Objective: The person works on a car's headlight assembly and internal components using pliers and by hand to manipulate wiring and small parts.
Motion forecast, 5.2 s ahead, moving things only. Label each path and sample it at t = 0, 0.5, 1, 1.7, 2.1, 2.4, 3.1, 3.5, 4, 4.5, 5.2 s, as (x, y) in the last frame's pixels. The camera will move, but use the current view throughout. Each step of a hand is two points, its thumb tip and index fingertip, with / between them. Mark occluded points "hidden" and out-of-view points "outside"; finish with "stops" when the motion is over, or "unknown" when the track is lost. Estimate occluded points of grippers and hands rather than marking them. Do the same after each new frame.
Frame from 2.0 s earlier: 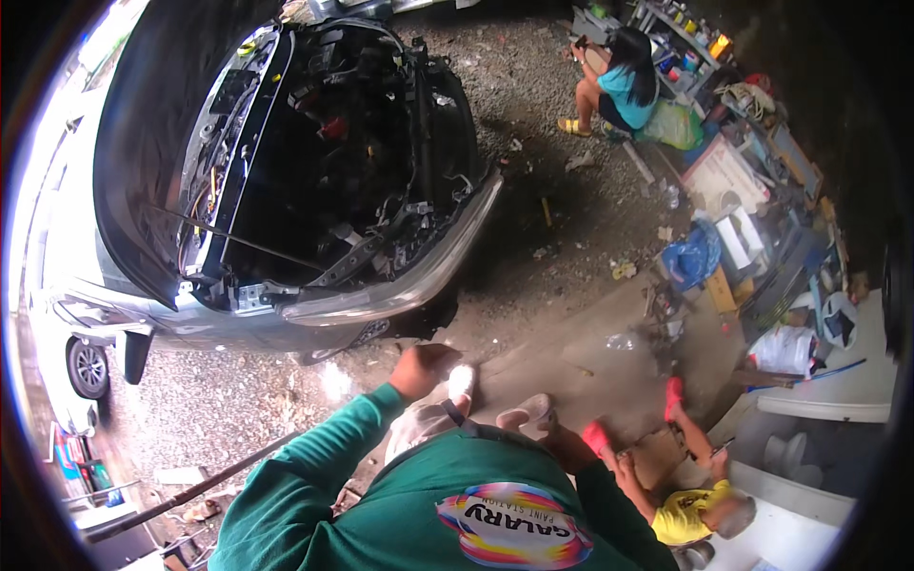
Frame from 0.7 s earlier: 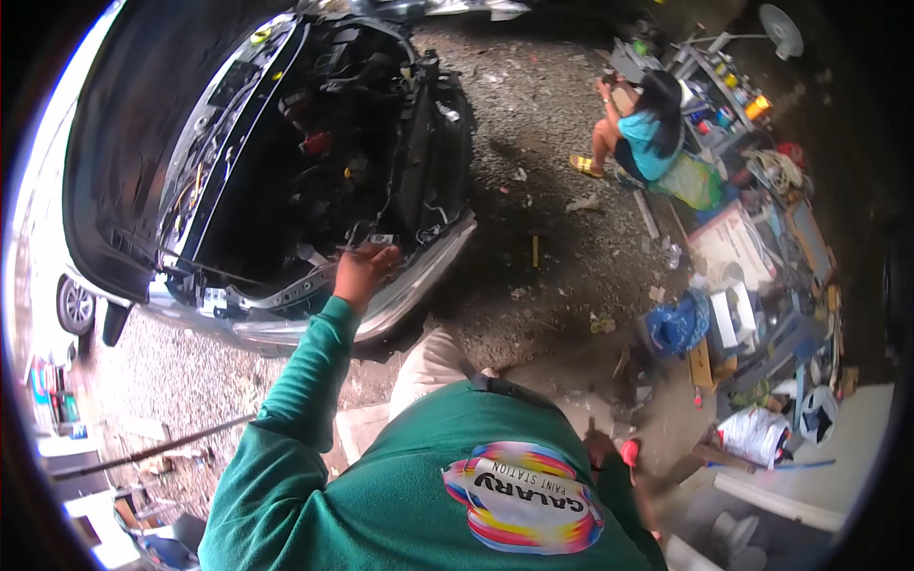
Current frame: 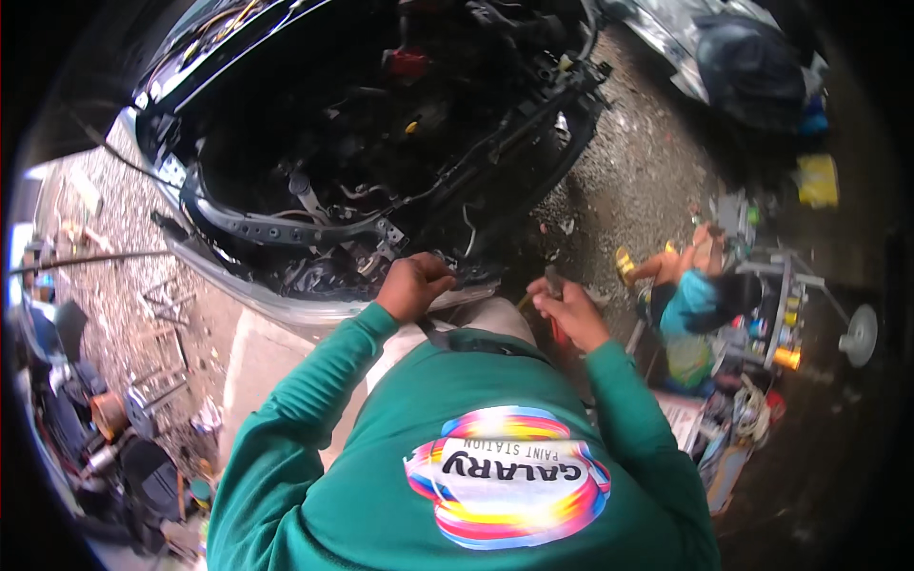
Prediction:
red-handled pliers: (556, 303) (495, 241) (489, 243) (441, 247) (408, 269) (417, 265) (408, 285) (405, 287) (407, 287) (408, 274) (406, 273)
left hand: (450, 282)/(447, 277) (463, 290)/(456, 287) (462, 320)/(455, 317) (401, 296)/(395, 290) (393, 292)/(391, 288) (394, 302)/(390, 299) (397, 312)/(396, 308) (400, 312)/(395, 309) (403, 307)/(398, 308) (403, 300)/(396, 303) (380, 287)/(396, 291)
right hand: (537, 295)/(535, 292) (490, 260)/(488, 258) (490, 261)/(488, 260) (440, 266)/(435, 263) (406, 286)/(404, 281) (417, 281)/(414, 276) (409, 293)/(402, 288) (407, 295)/(402, 289) (410, 297)/(405, 291) (409, 287)/(401, 281) (401, 293)/(397, 293)

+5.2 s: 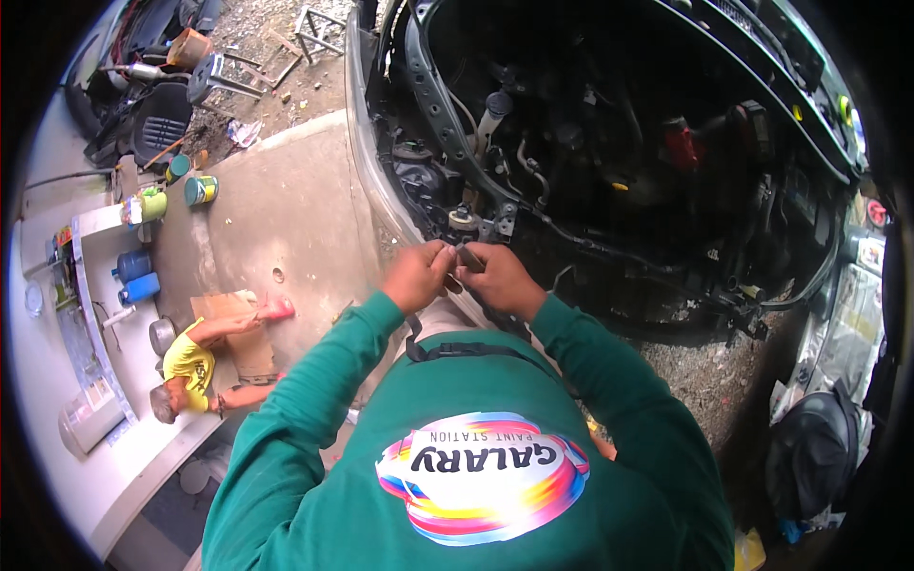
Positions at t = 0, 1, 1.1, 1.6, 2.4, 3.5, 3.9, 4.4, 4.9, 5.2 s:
red-handled pliers: (478, 266) (499, 273) (494, 272) (485, 272) (468, 272) (477, 256) (480, 252) (480, 248) (467, 263) (483, 250)
short thin metal wire: hidden (441, 237) (446, 235) (444, 243) (429, 242) hidden hidden hidden hidden (458, 246)
left hand: (451, 249)/(456, 265) (426, 232)/(436, 237) (427, 230)/(438, 234) (427, 228)/(438, 235) (417, 230)/(430, 237) (430, 225)/(435, 232) (428, 222)/(438, 229) (452, 232)/(462, 241) (434, 259)/(442, 263) (460, 252)/(461, 250)
right hand: (457, 273)/(455, 267) (501, 298)/(479, 251) (493, 295)/(468, 245) (485, 303)/(453, 257) (467, 298)/(448, 250) (473, 273)/(457, 245) (481, 278)/(464, 246) (466, 258)/(461, 239) (460, 275)/(450, 249) (465, 265)/(469, 250)

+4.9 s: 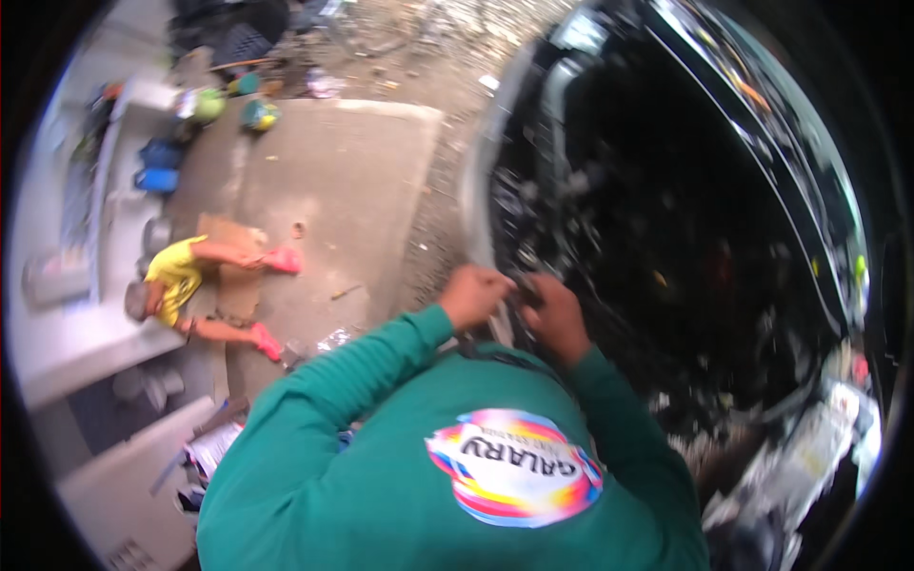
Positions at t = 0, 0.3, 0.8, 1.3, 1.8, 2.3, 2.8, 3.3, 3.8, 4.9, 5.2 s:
red-handled pliers: (533, 297) (543, 292) (543, 296) (538, 291) (531, 296) (542, 295) (545, 293) (543, 293) (543, 296) (540, 312) (525, 321)
short thin metal wire: hidden (525, 280) (520, 295) hidden hidden hidden (520, 300) (520, 301) (521, 303) (498, 304) (471, 287)
left hand: (506, 283)/(508, 289) (526, 285)/(525, 285) (515, 303)/(513, 290) (501, 308)/(503, 283) (511, 316)/(510, 292) (515, 314)/(511, 300) (516, 309)/(512, 296) (516, 308)/(512, 296) (517, 307)/(512, 298) (496, 315)/(490, 300) (469, 298)/(459, 282)
right hand: (522, 304)/(523, 280) (525, 298)/(531, 288) (523, 301)/(524, 297) (526, 296)/(533, 298) (524, 300)/(532, 297) (528, 300)/(536, 303) (529, 298)/(537, 301) (526, 300)/(532, 301) (526, 301)/(530, 303) (522, 322)/(519, 305) (522, 352)/(518, 310)

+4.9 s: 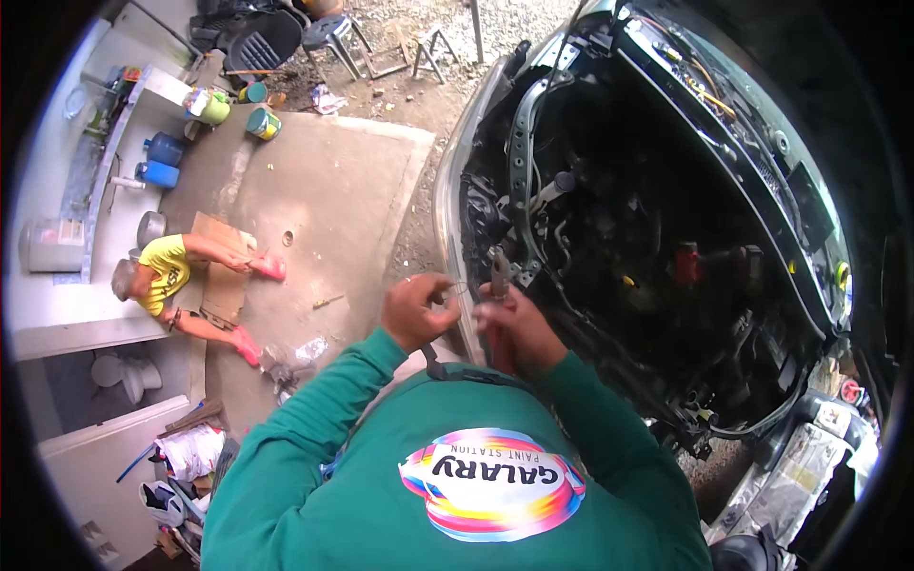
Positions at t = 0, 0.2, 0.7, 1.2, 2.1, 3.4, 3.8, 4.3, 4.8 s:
red-handled pliers: (500, 300) (485, 310) (424, 313) (390, 318) (385, 297) (350, 333) (357, 319) (352, 317) (350, 335)
short thin metal wire: (457, 290) (430, 268) (376, 272) (340, 286) (320, 273) (296, 289) (309, 275) (295, 267) (268, 302)
left hand: (455, 300)/(449, 286) (428, 280)/(419, 264) (376, 278)/(367, 266) (343, 290)/(335, 281) (323, 283)/(314, 272) (294, 302)/(299, 293) (299, 276)/(307, 278) (282, 279)/(291, 271) (258, 301)/(261, 296)
right hand: (481, 308)/(480, 294) (482, 342)/(478, 299) (436, 348)/(421, 290) (403, 357)/(385, 300) (398, 331)/(375, 281) (360, 378)/(334, 321) (367, 361)/(343, 295) (369, 360)/(342, 290) (376, 371)/(329, 301)

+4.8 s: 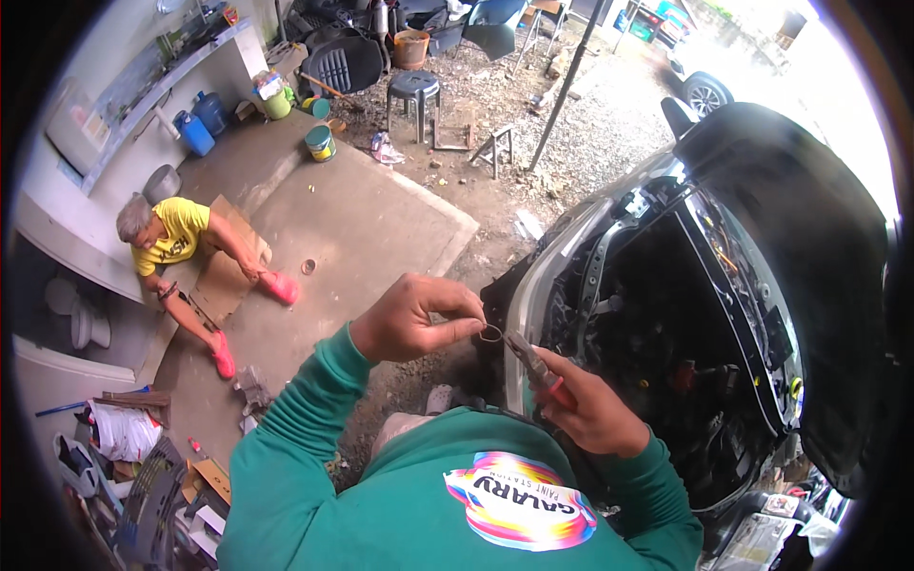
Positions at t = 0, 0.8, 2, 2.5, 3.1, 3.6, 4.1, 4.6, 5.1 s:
red-handled pliers: (544, 377) (534, 368) (545, 398) (561, 391) (567, 390) (615, 381) (562, 373) stops
short thin metal wire: (491, 333) (486, 337) hidden (539, 348) (546, 350) (570, 365) (548, 389) (545, 384) (541, 379)
left hand: (476, 328)/(481, 325) (476, 341)/(479, 335) (508, 356)/(499, 385) (543, 363)/(543, 335) (547, 361)/(542, 349) (567, 364)/(564, 357) (544, 399)/(546, 389) (526, 393)/(525, 375) (536, 389)/(535, 378)
right hand: (554, 408)/(536, 347) (554, 401)/(522, 340) (559, 431)/(544, 377) (563, 423)/(565, 362) (569, 421)/(574, 361) (595, 396)/(596, 377) (553, 385)/(552, 384) stops

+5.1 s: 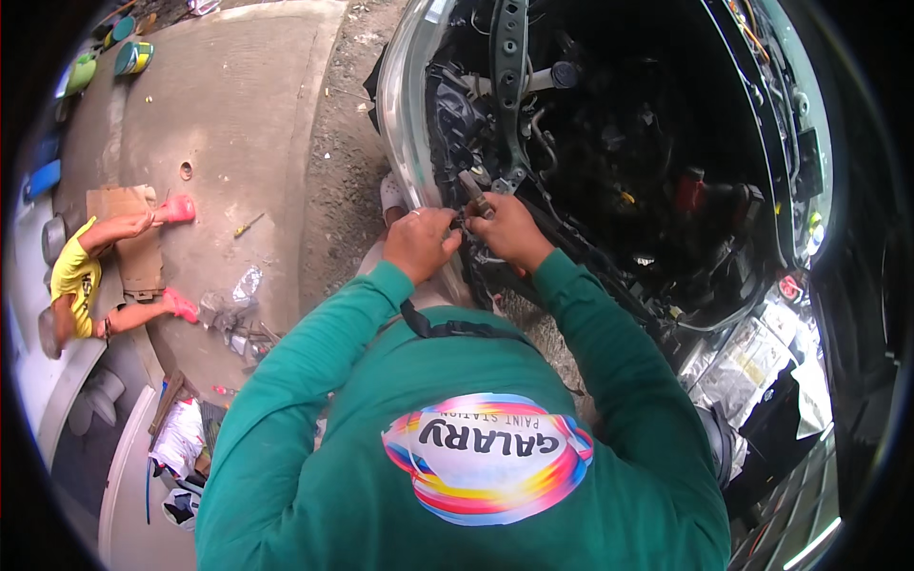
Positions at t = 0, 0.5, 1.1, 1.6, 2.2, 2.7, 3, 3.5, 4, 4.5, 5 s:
red-handled pliers: (481, 201) (476, 199) (477, 198) (477, 197) (466, 198) (457, 195) (471, 194) (474, 230) (486, 249) (474, 250) (449, 233)
left hand: (458, 234)/(450, 218) (458, 229)/(449, 218) (451, 230)/(446, 212) (453, 228)/(447, 211) (450, 220)/(444, 212) (445, 216)/(440, 206) (446, 221)/(449, 206) (439, 219)/(442, 211) stops
right hand: (471, 223)/(469, 218) (469, 219)/(467, 214) (468, 219)/(468, 214) (469, 219)/(469, 213) (464, 217)/(462, 208) (459, 213)/(456, 200) (460, 214)/(460, 206) (473, 247)/(465, 219) (491, 260)/(469, 246) (471, 255)/(451, 243) (449, 253)/(445, 221)

